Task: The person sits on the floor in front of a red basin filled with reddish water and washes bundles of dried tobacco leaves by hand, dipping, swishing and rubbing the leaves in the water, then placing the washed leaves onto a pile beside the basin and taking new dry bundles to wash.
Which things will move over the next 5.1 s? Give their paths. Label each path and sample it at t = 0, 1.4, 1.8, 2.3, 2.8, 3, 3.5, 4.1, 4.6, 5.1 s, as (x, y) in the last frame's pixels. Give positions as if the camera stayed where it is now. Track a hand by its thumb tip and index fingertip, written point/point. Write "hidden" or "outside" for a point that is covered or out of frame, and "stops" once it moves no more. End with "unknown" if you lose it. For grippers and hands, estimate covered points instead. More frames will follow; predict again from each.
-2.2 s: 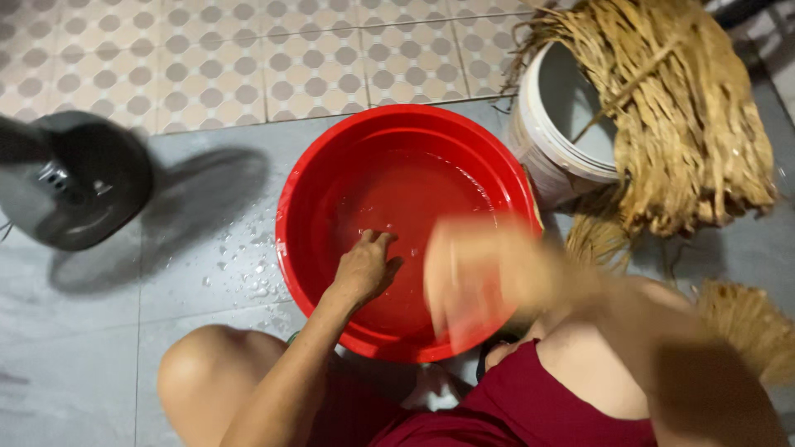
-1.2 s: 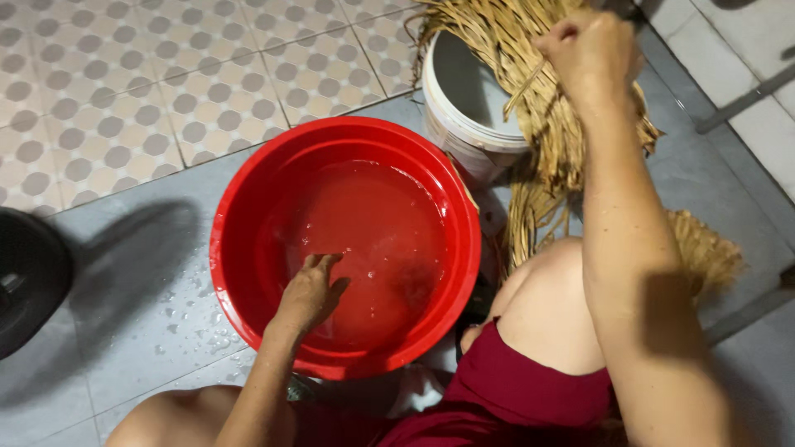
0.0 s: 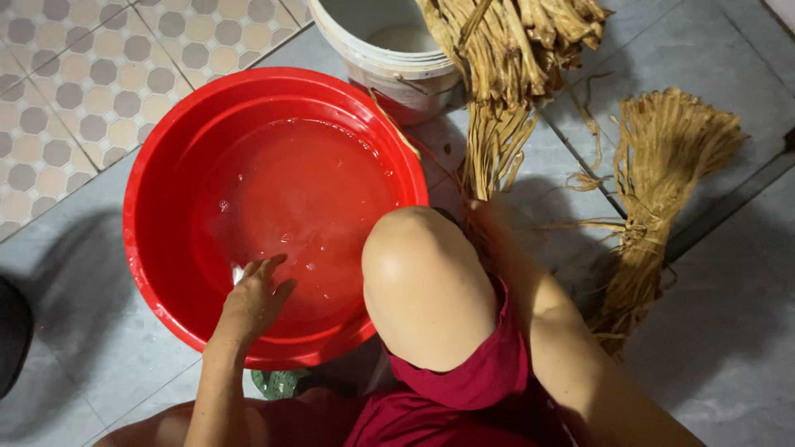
small bunch of long dried leaves: (492, 159) outside outside (239, 206) (279, 167) (281, 159) (289, 169) (294, 151) (299, 167) (278, 194)
left hand: (292, 282)/(281, 254) (240, 303)/(222, 272) (105, 322)/(31, 310) (213, 315)/(193, 296) (241, 264)/(206, 248) (272, 255)/(225, 234) (247, 204)/(244, 197) (249, 168)/(223, 153) (296, 230)/(305, 239) (287, 233)/(317, 224)
right hand: (467, 190)/(478, 184) outside (307, 46)/(332, 48) (243, 163)/(225, 146) (307, 230)/(325, 215) (303, 250)/(309, 237) (300, 233)/(308, 231) (300, 218)/(314, 232) (317, 207)/(326, 219) (307, 217)/(321, 209)

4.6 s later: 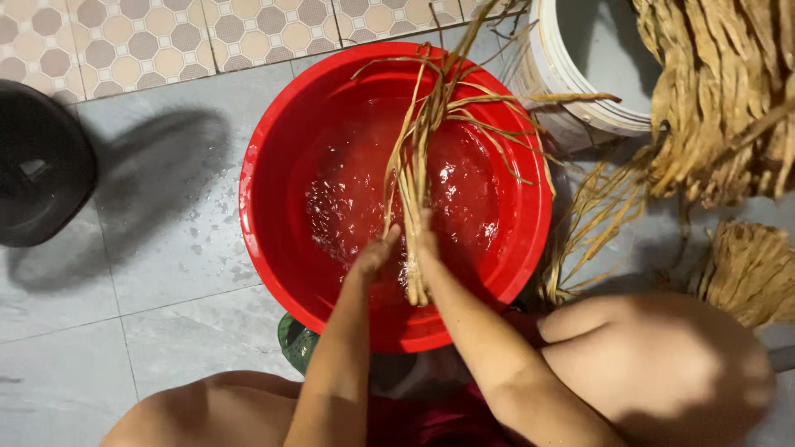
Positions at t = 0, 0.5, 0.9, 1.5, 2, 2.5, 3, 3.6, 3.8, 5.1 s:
small bunch of long dried leaves: (416, 155) (393, 175) (381, 168) (385, 185) (344, 177) (335, 180) (392, 174) (348, 191) (390, 190) (396, 210)
left hand: (398, 216)/(390, 224) (395, 217)/(420, 219) (390, 219)/(413, 221) (415, 234)/(422, 235) (353, 209)/(369, 208) (380, 207)/(390, 198) (398, 236)/(393, 218) (372, 203)/(360, 195) (388, 197)/(412, 192) (390, 215)/(404, 209)
right hand: (424, 202)/(416, 214) (413, 209)/(422, 205) (399, 202)/(395, 216) (419, 202)/(419, 206) (347, 220)/(347, 203) (353, 213)/(355, 194) (411, 183)/(429, 180) (354, 210)/(356, 202) (392, 190)/(395, 178) (392, 202)/(387, 200)

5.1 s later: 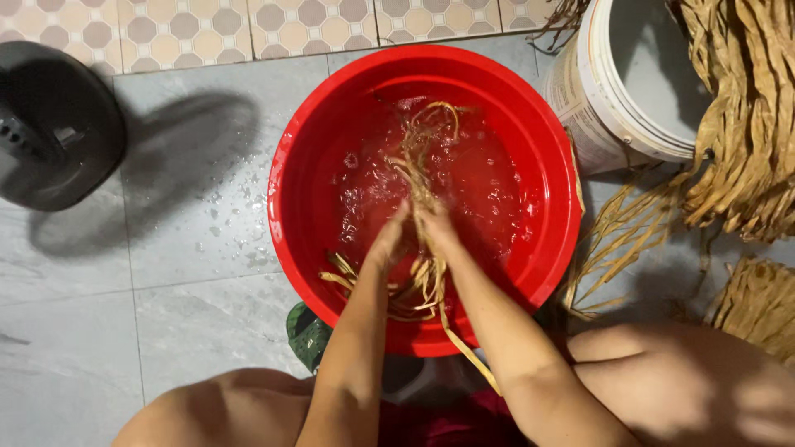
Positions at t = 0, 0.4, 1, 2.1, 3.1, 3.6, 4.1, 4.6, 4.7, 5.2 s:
small bunch of long dried leaves: (420, 211) (411, 219) (433, 234) (364, 226) (401, 236) (393, 227) (407, 218) (417, 228) (423, 231) (390, 191)
left hand: (415, 216)/(428, 211) (420, 197)/(434, 188) (437, 216)/(446, 210) (390, 191)/(417, 194) (400, 204)/(381, 200) (418, 204)/(432, 206) (438, 190)/(451, 194) (420, 240)/(393, 242) (431, 250)/(405, 262) (418, 206)/(403, 200)
right hand: (417, 202)/(411, 200) (408, 172)/(413, 161) (461, 183)/(448, 206) (382, 207)/(381, 188) (493, 194)/(485, 195) (421, 180)/(428, 165) (437, 171)/(439, 157) (412, 236)/(424, 224) (431, 216)/(434, 215) (457, 171)/(458, 163)

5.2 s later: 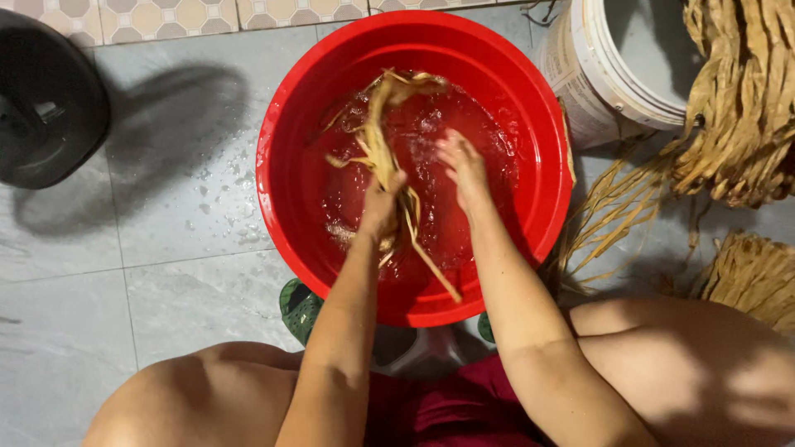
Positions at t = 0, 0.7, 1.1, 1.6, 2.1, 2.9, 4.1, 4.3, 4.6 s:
small bunch of long dried leaves: (381, 161) (391, 152) (384, 152) (398, 172) (390, 152) (390, 158) (390, 167) stops
left hand: (409, 176)/(395, 172) (402, 164)/(413, 175) (394, 164)/(411, 177) (417, 210)/(418, 217) (403, 183)/(418, 190) (399, 191)/(411, 203) (405, 232)/(403, 233) (387, 223)/(395, 225) (382, 221)/(383, 243)
right hand: (448, 140)/(450, 134) (413, 166)/(421, 159) (408, 161)/(409, 169) (404, 194)/(403, 189) (399, 190)/(393, 189) (391, 200)/(400, 184) (384, 207)/(377, 211) (390, 199)/(379, 201) (373, 199)/(368, 209)

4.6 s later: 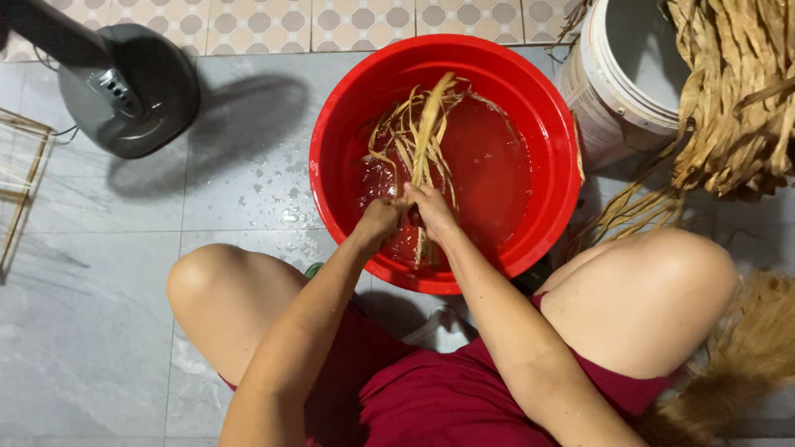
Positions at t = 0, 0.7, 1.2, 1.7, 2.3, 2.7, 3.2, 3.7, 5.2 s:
left hand: (409, 197)/(408, 218) (318, 179)/(334, 191) (425, 226)/(426, 241) (316, 149)/(338, 162) (402, 193)/(400, 183) (419, 217)/(419, 227) (337, 181)/(353, 192) (373, 176)/(377, 177) (368, 169)/(366, 175)
right hand: (404, 179)/(398, 188) (568, 130)/(543, 134) (401, 184)/(395, 183) (499, 144)/(486, 157) (413, 171)/(409, 175) (442, 166)/(437, 171) (537, 127)/(527, 133) (460, 200)/(464, 192) (440, 201)/(438, 206)

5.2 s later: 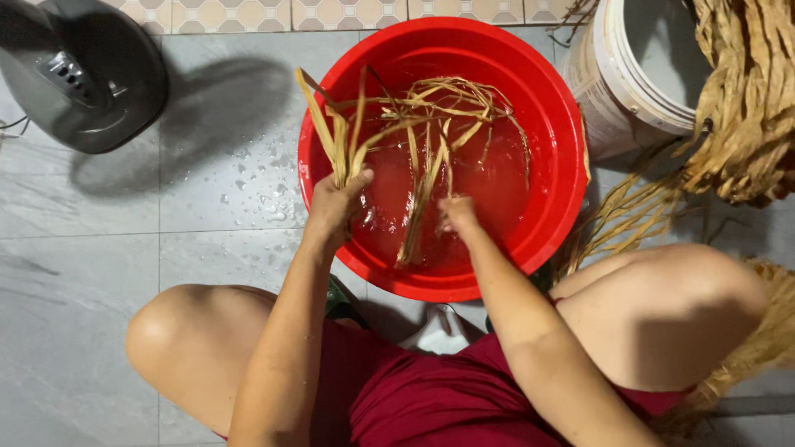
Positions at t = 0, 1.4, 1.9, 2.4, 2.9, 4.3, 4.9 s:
small bunch of long dried leaves: (404, 139) (402, 139) (406, 140) (424, 152) (395, 148) (411, 141) (404, 136)
left hand: (366, 173)/(364, 180) (367, 172)/(363, 184) (395, 184)/(394, 185) (413, 221)/(409, 235) (351, 189)/(364, 194) (387, 189)/(391, 185) (387, 183)/(385, 195)
right hand: (438, 198)/(435, 203) (425, 208)/(425, 215) (426, 176)/(424, 183) (432, 172)/(434, 183) (544, 132)/(525, 136) (506, 118)/(494, 115) (424, 212)/(420, 216)

